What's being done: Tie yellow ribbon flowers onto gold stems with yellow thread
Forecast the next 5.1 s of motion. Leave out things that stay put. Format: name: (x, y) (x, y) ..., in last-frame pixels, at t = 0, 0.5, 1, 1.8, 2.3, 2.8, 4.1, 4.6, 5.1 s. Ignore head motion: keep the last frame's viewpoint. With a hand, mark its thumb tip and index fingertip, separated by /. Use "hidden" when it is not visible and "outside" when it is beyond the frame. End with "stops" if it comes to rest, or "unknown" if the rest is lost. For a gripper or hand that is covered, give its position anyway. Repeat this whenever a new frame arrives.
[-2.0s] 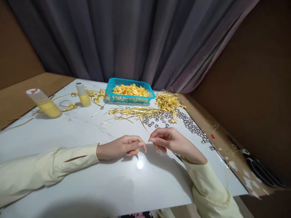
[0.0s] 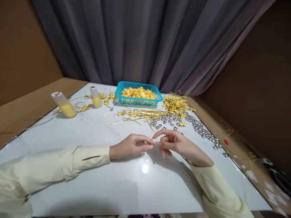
small silver bead: hidden (155, 145) (164, 140) (162, 139) (163, 139) (161, 139) (158, 139) (163, 139) (163, 139)
strand of yellow thread: hidden hidden (153, 128) (87, 72) (48, 66) hidden (92, 74) (66, 66) (105, 88)
left hand: (152, 147)/(155, 146) (151, 146)/(154, 149) (140, 109)/(141, 112) (25, 23)/(41, 21) unknown
right hand: (155, 143)/(154, 142) (156, 144)/(154, 142) (166, 140)/(164, 135) (159, 141)/(158, 139) (161, 142)/(160, 140) (159, 138)/(158, 136) (157, 140)/(155, 137) (171, 133)/(169, 131) (192, 139)/(190, 140)

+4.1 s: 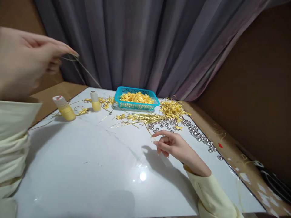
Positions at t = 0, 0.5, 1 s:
strand of yellow thread: (93, 79) (70, 72) (105, 93)
right hand: (154, 142)/(152, 140) (167, 136)/(165, 134) (188, 142)/(186, 143)

